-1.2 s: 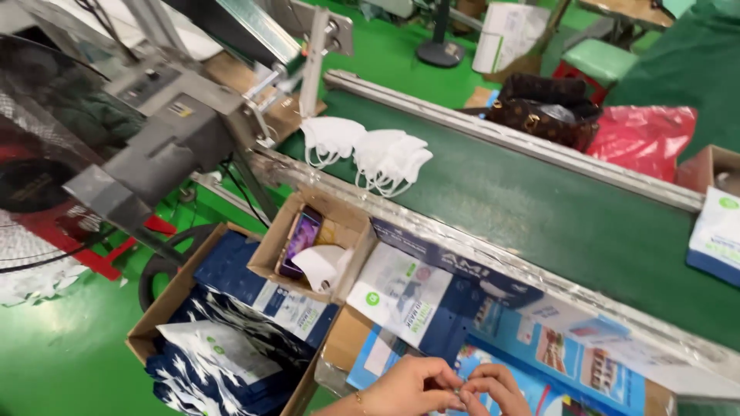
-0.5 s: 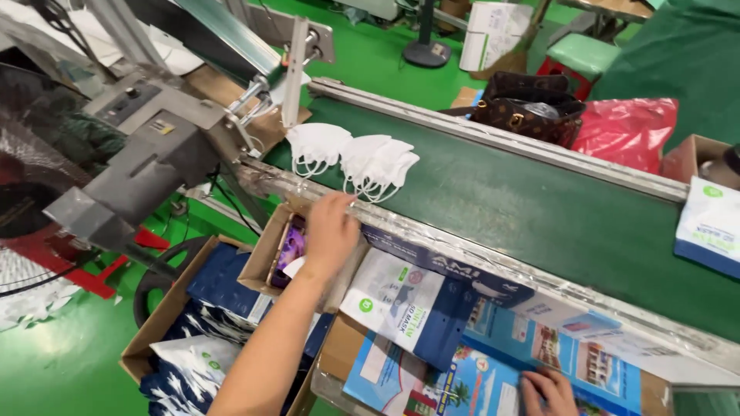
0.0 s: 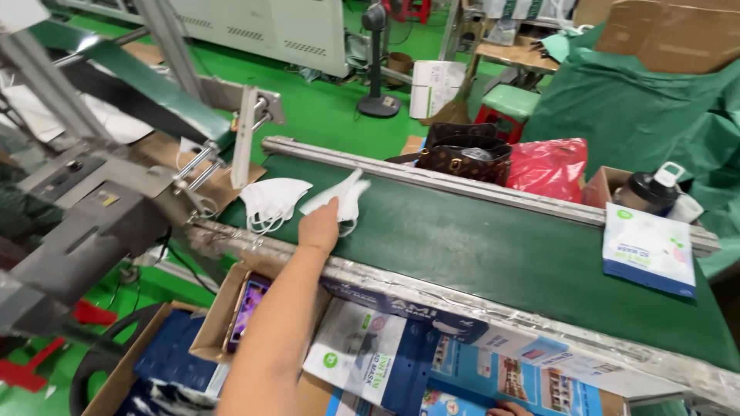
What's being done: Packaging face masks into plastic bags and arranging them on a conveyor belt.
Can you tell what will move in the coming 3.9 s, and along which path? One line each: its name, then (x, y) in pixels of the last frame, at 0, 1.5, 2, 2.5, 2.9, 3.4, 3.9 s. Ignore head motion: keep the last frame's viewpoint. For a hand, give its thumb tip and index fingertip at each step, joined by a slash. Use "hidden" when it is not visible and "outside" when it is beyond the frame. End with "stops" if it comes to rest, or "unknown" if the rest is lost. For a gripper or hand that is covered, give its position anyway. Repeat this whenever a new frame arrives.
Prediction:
stack of white face masks: (339, 199) outside (427, 409) (457, 395) hidden hidden hidden
white and navy plastic mask bag: (370, 354) (367, 351) (398, 353) (409, 386) outside outside (572, 295)
left hand: (332, 216)/(335, 200) (397, 352)/(393, 347) (428, 385)/(421, 378) (437, 400)/(435, 403) outside/(434, 403) outside/(441, 411) (350, 240)/(334, 194)
right hand: (489, 401)/(492, 398) outside/(533, 414) outside/(448, 387) outside/(444, 414) outside outside (532, 387)/(519, 369)

